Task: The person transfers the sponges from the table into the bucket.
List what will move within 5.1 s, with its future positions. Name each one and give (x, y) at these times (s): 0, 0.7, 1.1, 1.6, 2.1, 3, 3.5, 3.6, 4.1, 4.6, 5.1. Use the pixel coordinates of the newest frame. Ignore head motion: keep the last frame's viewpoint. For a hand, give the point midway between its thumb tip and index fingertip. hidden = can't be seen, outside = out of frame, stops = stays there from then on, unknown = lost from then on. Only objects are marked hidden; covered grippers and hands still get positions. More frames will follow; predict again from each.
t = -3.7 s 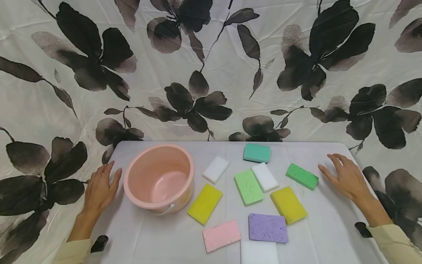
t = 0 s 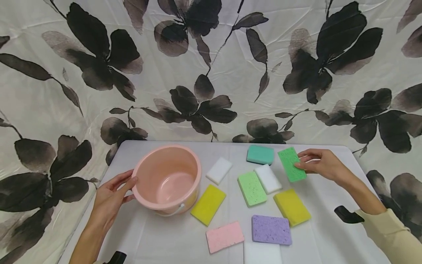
bright green sponge: (292, 164) (274, 155) (260, 151) (243, 147) (221, 147) (185, 160) (174, 176) (172, 179) (171, 193) (175, 196) (178, 193)
right hand: (290, 160) (272, 151) (258, 148) (242, 143) (220, 142) (185, 154) (172, 170) (169, 173) (166, 189) (170, 193) (169, 187)

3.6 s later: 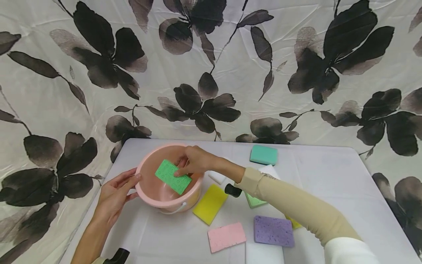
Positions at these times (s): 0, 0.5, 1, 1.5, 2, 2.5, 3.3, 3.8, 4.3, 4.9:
bright green sponge: (173, 177) (172, 190) (176, 193) (179, 190) stops
small white sponge: (217, 177) (217, 177) (217, 177) (217, 177) (217, 177) (217, 177) (217, 177) (217, 177) (217, 177) (215, 167)
right hand: (171, 170) (167, 186) (171, 190) (171, 184) (172, 166) (182, 157) (203, 149) (212, 150) (216, 152) (218, 158)

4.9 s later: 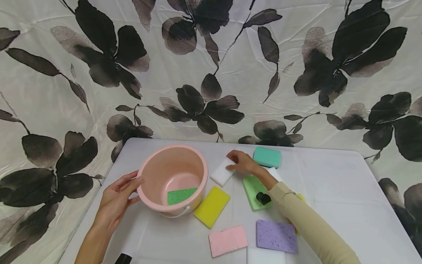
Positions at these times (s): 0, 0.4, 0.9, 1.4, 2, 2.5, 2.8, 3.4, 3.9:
small white sponge: (223, 172) (225, 174) (227, 174) (228, 169) (226, 159) (213, 151) (202, 152) (184, 162) (174, 172)
right hand: (221, 162) (225, 162) (229, 162) (232, 157) (232, 147) (221, 139) (209, 140) (190, 150) (179, 160)

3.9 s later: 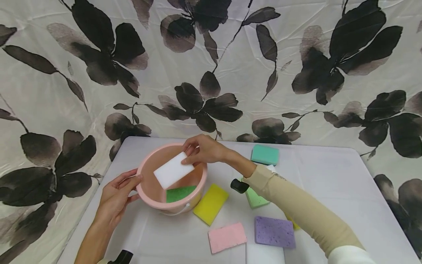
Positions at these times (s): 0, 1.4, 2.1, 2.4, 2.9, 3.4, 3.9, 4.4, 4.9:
small white sponge: (174, 170) (174, 189) (178, 190) stops
right hand: (179, 159) (175, 179) (174, 177) (172, 173) (174, 163) (185, 155) (200, 153) (205, 165) (205, 177)

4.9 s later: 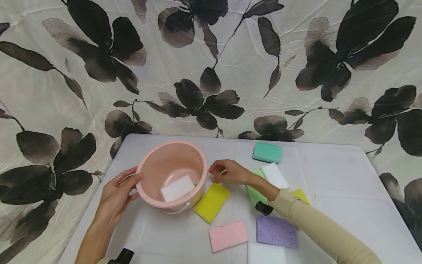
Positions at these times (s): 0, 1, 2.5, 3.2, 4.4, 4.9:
yellow sponge: (212, 203) (214, 204) (217, 207) (200, 186) (176, 168) (170, 179)
right hand: (205, 176) (209, 192) (218, 191) (205, 172) (180, 157) (169, 168)

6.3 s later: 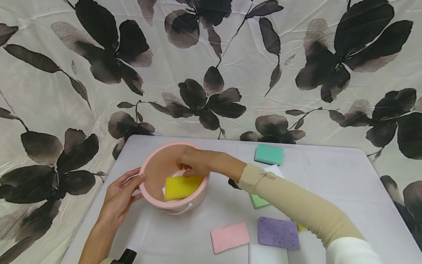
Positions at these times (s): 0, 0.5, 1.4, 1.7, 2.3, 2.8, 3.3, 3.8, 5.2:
pink sponge: (230, 238) (230, 238) (230, 238) (230, 238) (230, 238) (230, 238) (230, 238) (234, 239) (235, 227)
left hand: (139, 172) (142, 170) (141, 182) (141, 183) (141, 173) (141, 172) (140, 174) (141, 180) (141, 180)
right hand: (177, 174) (184, 164) (209, 166) (215, 172) (221, 181) (222, 197) (224, 220) (231, 237) (234, 224)

